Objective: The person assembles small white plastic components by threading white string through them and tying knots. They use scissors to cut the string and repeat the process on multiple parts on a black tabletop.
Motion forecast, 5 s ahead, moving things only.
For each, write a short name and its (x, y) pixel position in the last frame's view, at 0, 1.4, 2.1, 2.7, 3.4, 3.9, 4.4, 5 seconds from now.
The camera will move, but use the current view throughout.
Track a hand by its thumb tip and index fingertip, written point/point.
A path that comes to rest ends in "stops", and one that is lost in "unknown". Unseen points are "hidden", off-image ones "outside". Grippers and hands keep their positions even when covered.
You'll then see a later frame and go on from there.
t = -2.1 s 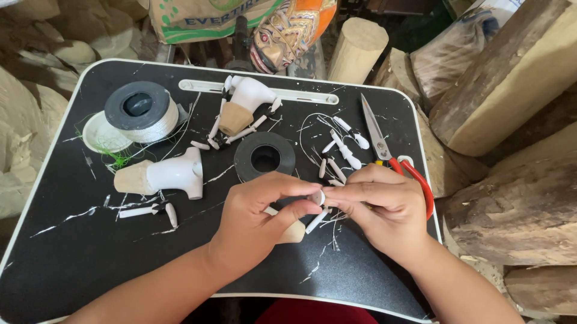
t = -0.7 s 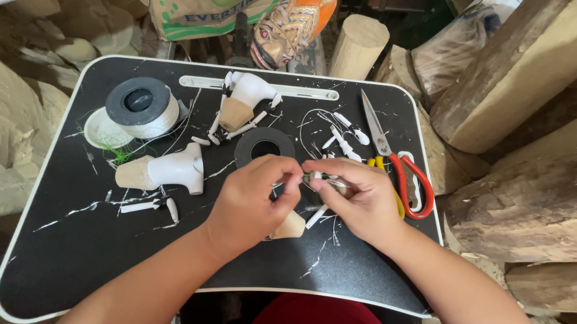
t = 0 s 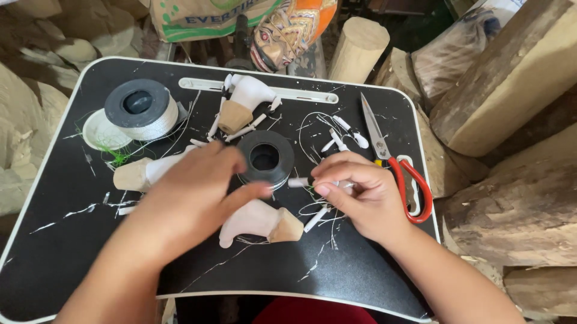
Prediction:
white puppet torso with wooden base: (261, 221) (287, 198) (280, 216) (282, 219) (285, 206) (290, 208) stops
jointed white puppet arm with string: (312, 182) (325, 188) (319, 201) (319, 210) (321, 203) (315, 211) stops
left hand: (268, 193)/(239, 183) (293, 208)/(313, 175) (325, 225)/(294, 194) (302, 195)/(301, 202) (294, 221)/(302, 178) (300, 219)/(309, 184) (300, 218)/(311, 182) (302, 214)/(310, 178)
right hand: (318, 189)/(315, 187) (324, 182)/(322, 183) (321, 198)/(321, 197) (317, 201)/(316, 201) (326, 200)/(326, 198) (319, 206)/(317, 205) (317, 206)/(316, 203) (319, 204)/(315, 198)

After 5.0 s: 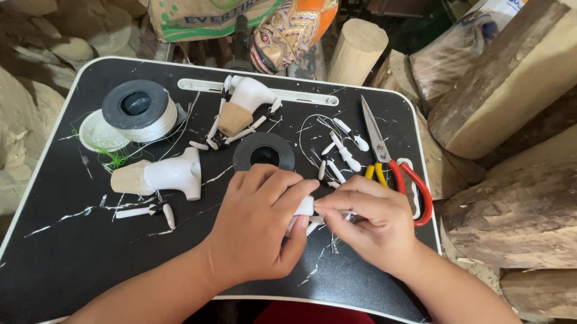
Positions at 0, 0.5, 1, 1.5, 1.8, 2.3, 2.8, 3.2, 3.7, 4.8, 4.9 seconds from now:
white puppet torso with wooden base: (297, 212) (296, 204) (304, 207) (308, 215) (303, 206) (301, 202) (304, 207) (304, 211) (309, 234) stops
jointed white puppet arm with string: (320, 219) (318, 217) (329, 215) (340, 213) (337, 212) (335, 209) (332, 209) (330, 209) (327, 209) stops
left hand: (305, 220)/(314, 184) (304, 214)/(313, 172) (312, 216)/(318, 185) (314, 224)/(324, 193) (314, 217)/(316, 185) (314, 220)/(300, 194) (298, 215)/(304, 201) (303, 225)/(305, 210) (310, 268)/(307, 241) (311, 271)/(304, 242) (314, 273)/(304, 241)
right hand: (323, 210)/(319, 204) (316, 208)/(317, 202) (324, 217)/(332, 217) (325, 236)/(340, 208) (330, 237)/(330, 192) (326, 219)/(332, 207) (334, 210)/(331, 213) (339, 221)/(342, 225) (341, 240)/(353, 219) (340, 235)/(341, 236) (341, 240)/(341, 235)

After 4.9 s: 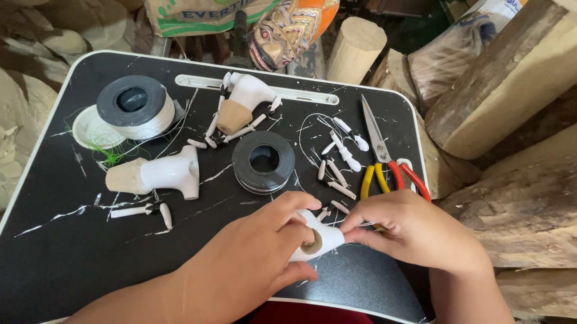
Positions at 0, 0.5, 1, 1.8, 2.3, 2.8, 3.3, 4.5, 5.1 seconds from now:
white puppet torso with wooden base: (312, 238) (310, 238) (317, 224) (300, 203) (307, 226) (289, 216) (263, 217) (301, 217) (313, 217)
jointed white puppet arm with string: (328, 211) (326, 215) (327, 208) (327, 198) (328, 222) (326, 219) (295, 219) (327, 212) (332, 214)
left hand: (317, 277)/(307, 244) (286, 246)/(277, 271) (304, 219)/(318, 208) (289, 155)/(293, 169) (298, 191)/(307, 203) (256, 210)/(272, 202) (228, 227)/(233, 240) (301, 202)/(274, 213) (308, 213)/(292, 219)
right hand: (345, 243)/(344, 238) (339, 248)/(333, 220) (339, 244)/(335, 217) (336, 207)/(334, 193) (305, 282)/(309, 187) (298, 239)/(303, 203) (358, 214)/(347, 178) (299, 236)/(317, 193) (298, 239)/(309, 196)

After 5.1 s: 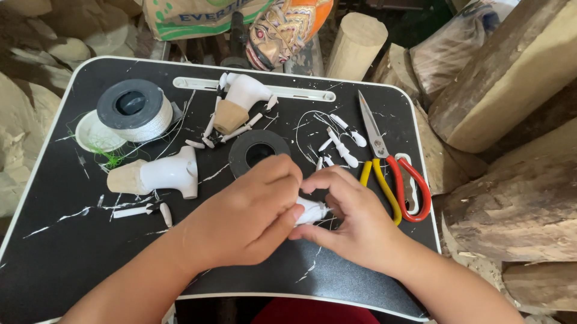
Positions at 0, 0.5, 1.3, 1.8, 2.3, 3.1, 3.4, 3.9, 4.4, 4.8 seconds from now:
white puppet torso with wooden base: (305, 212) (289, 194) (301, 210) (293, 209) (289, 207) (294, 200) (296, 216) (290, 209) (295, 208) (290, 213)
jointed white puppet arm with string: (324, 209) (307, 192) (317, 214) (324, 211) (325, 206) (327, 198) (333, 212) (325, 204) (324, 212) (325, 215)
left hand: (298, 208)/(283, 214) (278, 182)/(265, 198) (301, 205)/(269, 209) (306, 197)/(269, 209) (289, 182)/(246, 206) (282, 193)/(281, 187) (295, 198)/(297, 192) (287, 178)/(283, 171) (324, 224)/(304, 188) (315, 221)/(291, 210)
right hand: (293, 235)/(302, 191) (372, 178)/(331, 162) (295, 231)/(292, 194) (298, 225)/(301, 202) (295, 230)/(295, 197) (322, 199)/(322, 158) (298, 221)/(296, 197) (335, 200)/(322, 164) (376, 202)/(347, 155) (428, 230)/(382, 157)

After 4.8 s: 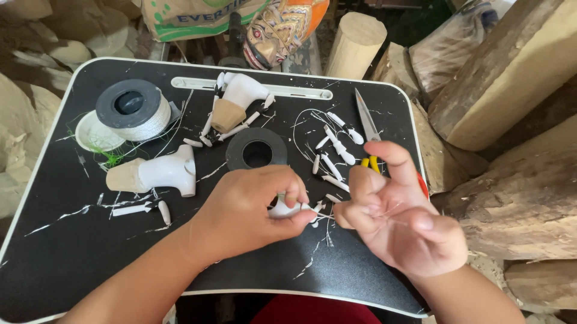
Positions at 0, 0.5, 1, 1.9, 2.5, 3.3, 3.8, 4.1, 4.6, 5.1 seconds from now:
white puppet torso with wooden base: (284, 209) (279, 203) (288, 210) (309, 221) (304, 213) (306, 212) (302, 209) (296, 197) (303, 210) (300, 210)
jointed white puppet arm with string: (317, 210) (302, 192) (315, 206) (328, 203) (318, 199) (320, 203) (318, 199) (313, 190) (318, 207) (317, 209)
left hand: (309, 217)/(285, 205) (280, 176)/(293, 175) (310, 202)/(316, 184) (308, 187)/(312, 184) (288, 175)/(293, 175) (304, 182)/(304, 182) (295, 175)/(299, 178) (279, 167)/(287, 170) (304, 179)/(304, 182) (303, 178)/(303, 177)
right hand: (417, 221)/(372, 151) (342, 198)/(322, 168) (377, 221)/(372, 159) (369, 161)/(429, 100) (307, 181)/(301, 181) (309, 174)/(311, 177) (313, 167)/(309, 172) (314, 167)/(310, 171) (302, 177)/(298, 174) (309, 173)/(307, 176)

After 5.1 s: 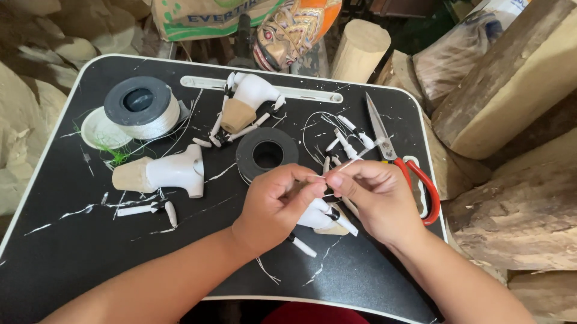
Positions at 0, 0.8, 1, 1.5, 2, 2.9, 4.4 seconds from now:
white puppet torso with wooden base: (317, 216) (316, 213) (316, 217) (308, 213) (299, 203) (302, 200) (295, 201)
jointed white puppet arm with string: (335, 215) (328, 203) (328, 207) (320, 204) (310, 214) (319, 193) (311, 206)
left hand: (320, 182)/(320, 181) (319, 182)/(326, 176) (318, 182)/(327, 172) (301, 168)/(308, 171) (271, 154)/(273, 160) (266, 151)/(269, 160) (283, 163)/(287, 171)
right hand: (326, 178)/(325, 181) (331, 181)/(331, 184) (331, 182)/(333, 186) (329, 199)/(326, 200) (336, 227)/(327, 229) (339, 187)/(338, 188) (309, 203)/(305, 200)

